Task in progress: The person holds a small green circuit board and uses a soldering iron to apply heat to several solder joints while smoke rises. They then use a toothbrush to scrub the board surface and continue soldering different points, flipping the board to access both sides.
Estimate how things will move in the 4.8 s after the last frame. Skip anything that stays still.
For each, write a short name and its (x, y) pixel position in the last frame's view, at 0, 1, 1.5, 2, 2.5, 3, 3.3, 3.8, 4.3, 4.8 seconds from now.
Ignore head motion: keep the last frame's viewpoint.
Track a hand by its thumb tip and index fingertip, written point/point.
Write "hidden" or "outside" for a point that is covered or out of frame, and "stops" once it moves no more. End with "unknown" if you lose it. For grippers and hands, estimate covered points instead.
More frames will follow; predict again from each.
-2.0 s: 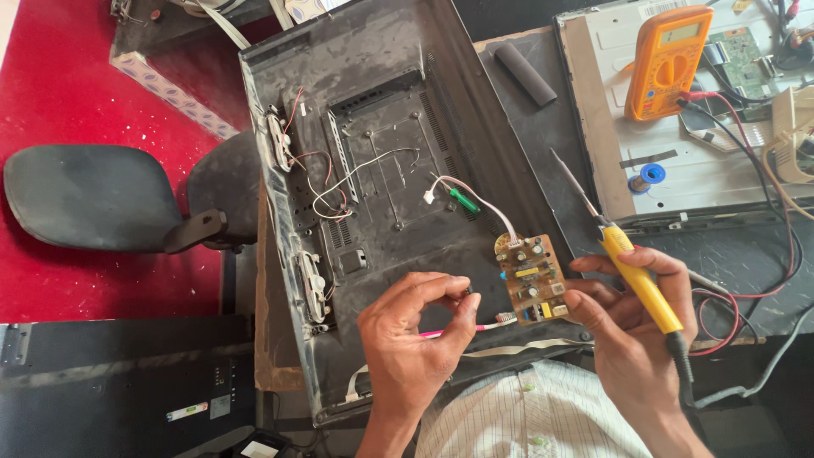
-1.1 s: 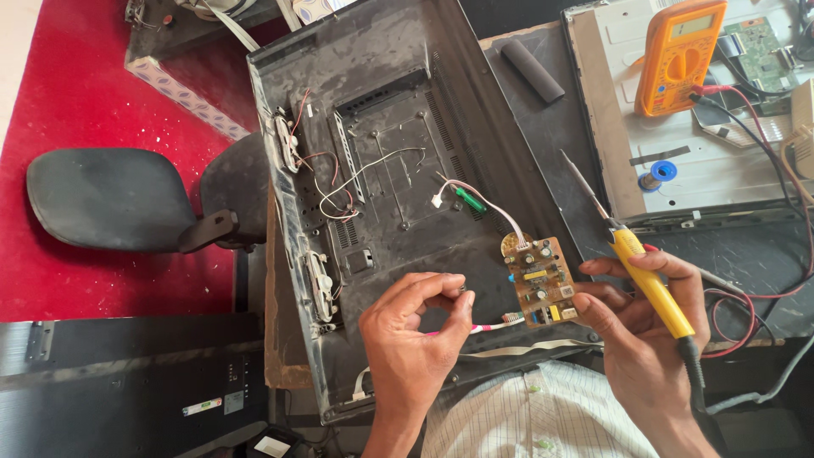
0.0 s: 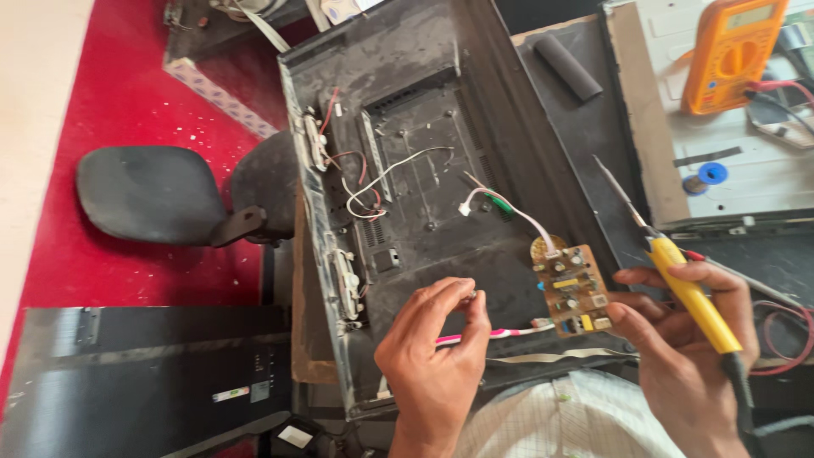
small green and brown circuit board: (572, 291) (566, 294) (571, 295) (585, 287) (542, 300) (489, 286) (492, 283) (475, 279) (484, 270) (488, 270)
yellow soldering iron: (683, 282) (676, 283) (680, 284) (695, 291) (629, 305) (635, 308) (626, 305) (737, 387) (699, 390) (690, 388)
small black chip: (472, 295) (446, 301) (451, 300) (421, 314) (396, 326) stops
left hand: (477, 298)/(463, 282) (460, 304)/(432, 291) (467, 303)/(439, 294) (490, 290)/(486, 272) (561, 346)/(534, 252) (515, 325)/(471, 248) (514, 322)/(467, 247) (511, 322)/(449, 230) (521, 313)/(458, 230) (523, 310)/(462, 231)
right hand: (622, 315)/(676, 274) (615, 315)/(669, 271) (616, 317)/(673, 274) (620, 313)/(688, 283) (572, 328)/(622, 298) (621, 299)/(618, 280) (612, 298)/(612, 282) (798, 387)/(724, 350) (788, 409)/(708, 364) (764, 420)/(700, 363)

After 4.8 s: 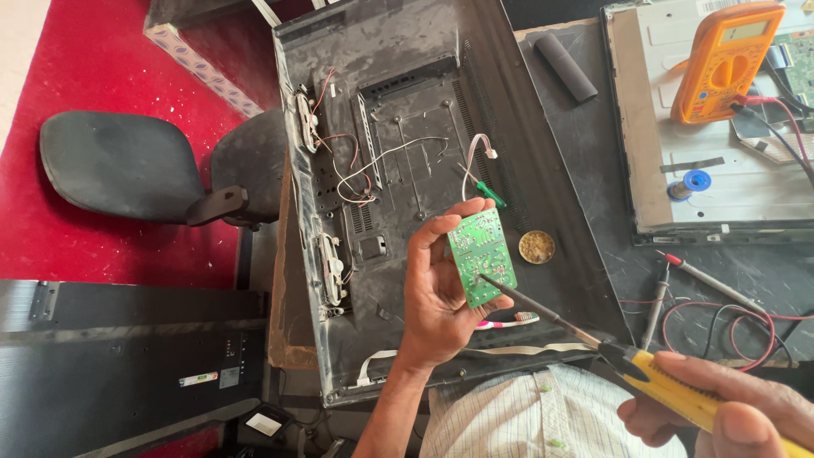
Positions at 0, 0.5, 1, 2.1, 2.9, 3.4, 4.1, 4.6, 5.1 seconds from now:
right hand: (732, 415)/(675, 360) (727, 419)/(673, 366) (726, 414)/(676, 366) (735, 405)/(679, 362) (741, 409)/(679, 356) (738, 405)/(680, 355) (739, 401)/(674, 347) (734, 396)/(674, 347) (751, 382)/(683, 348)

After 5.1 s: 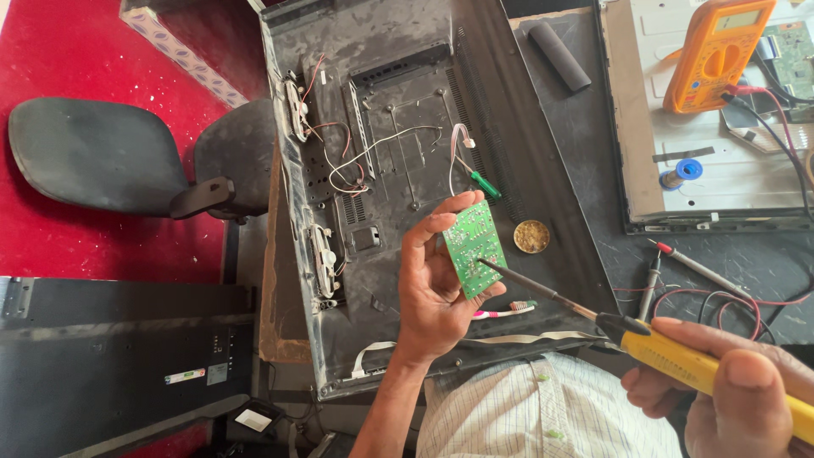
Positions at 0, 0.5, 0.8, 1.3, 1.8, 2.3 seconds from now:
small green and brown circuit board: (474, 249) (475, 246) (472, 243) (477, 238) (477, 236) (471, 228)
yellow soldering iron: (661, 354) (670, 323) (656, 322) (659, 326) (668, 321) (679, 324)
left hand: (507, 288)/(453, 216) (495, 280)/(459, 219) (491, 277)/(460, 217) (490, 272)/(464, 215) (494, 268)/(465, 210) (502, 265)/(454, 199)
right hand: (747, 364)/(678, 333) (737, 315)/(665, 305) (661, 310)/(643, 291) (639, 320)/(640, 297) (657, 306)/(656, 286) (681, 313)/(679, 296)

